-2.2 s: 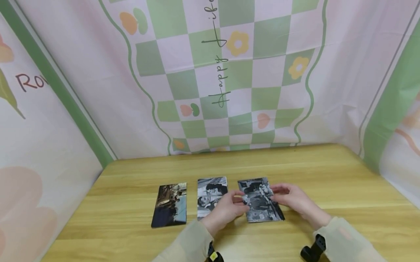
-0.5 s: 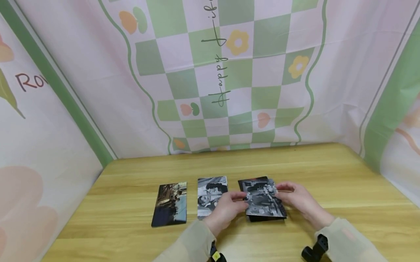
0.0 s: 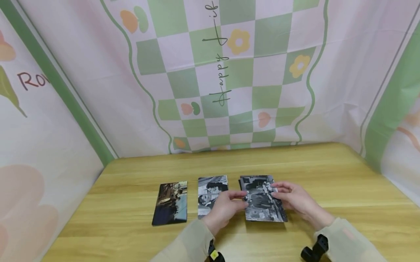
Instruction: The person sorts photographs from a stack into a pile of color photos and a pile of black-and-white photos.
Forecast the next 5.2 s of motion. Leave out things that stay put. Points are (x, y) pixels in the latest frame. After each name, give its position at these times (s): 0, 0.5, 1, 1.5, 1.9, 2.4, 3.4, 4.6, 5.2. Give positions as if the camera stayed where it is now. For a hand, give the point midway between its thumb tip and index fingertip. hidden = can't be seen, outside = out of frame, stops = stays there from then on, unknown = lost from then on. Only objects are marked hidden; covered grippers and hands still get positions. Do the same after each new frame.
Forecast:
black-and-white group scene photo: (262, 197) (253, 199) (243, 203) (228, 201) (217, 196) (213, 196) stops
left hand: (257, 199) (248, 201) (237, 205) (223, 204) (213, 199) (210, 199) (212, 203) (212, 197) (224, 194)
right hand: (278, 191) (270, 194) (262, 196) (248, 194) (238, 188) (232, 192) (231, 197) (235, 188) (244, 186)

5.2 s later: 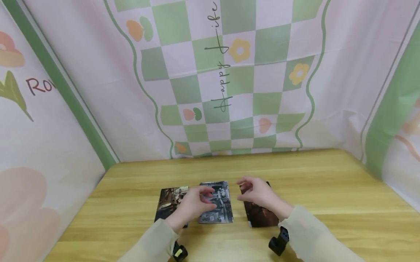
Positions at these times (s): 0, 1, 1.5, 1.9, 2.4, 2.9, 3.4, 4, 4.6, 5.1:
dark red color photo: (259, 211) (259, 211) (259, 211) (263, 203) (263, 203) (263, 203) (264, 203) (262, 202) (258, 203) (252, 201)
left hand: (224, 198) (251, 207) (256, 210) (259, 214) (259, 215) (260, 214) (259, 215) (257, 211) (253, 208) (247, 207)
right hand: (245, 191) (272, 198) (282, 201) (282, 202) (283, 202) (283, 202) (284, 201) (283, 201) (279, 203) (274, 201)

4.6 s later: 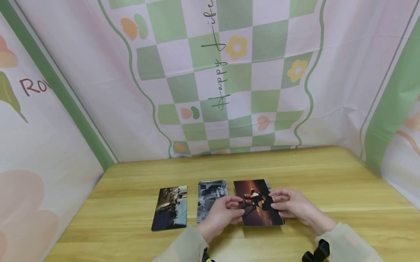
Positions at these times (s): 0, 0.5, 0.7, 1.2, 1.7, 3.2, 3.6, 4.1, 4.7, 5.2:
dark red color photo: (257, 202) (250, 201) (246, 201) (238, 203) (222, 204) (174, 205) (171, 206) stops
left hand: (252, 207) (246, 206) (242, 206) (233, 208) (219, 210) (171, 211) (167, 211) (165, 213) stops
right hand: (278, 201) (273, 200) (269, 198) (260, 200) (245, 202) (197, 200) (193, 204) stops

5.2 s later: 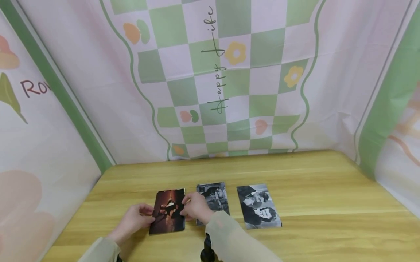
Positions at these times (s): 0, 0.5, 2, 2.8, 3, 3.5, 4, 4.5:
left hand: (163, 217) (163, 211) (206, 204) (235, 204) (242, 204) (252, 205) stops
right hand: (189, 209) (189, 203) (230, 196) (261, 194) (267, 195) (275, 197) stops

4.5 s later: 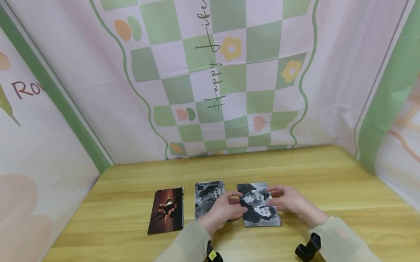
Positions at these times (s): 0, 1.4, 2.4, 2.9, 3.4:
black-and-white portrait photo: (257, 205) (244, 203) (216, 202) (208, 201) (209, 201)
left hand: (254, 203) (239, 205) (212, 203) (204, 202) (205, 203)
right hand: (275, 197) (265, 197) (239, 197) (231, 196) (231, 198)

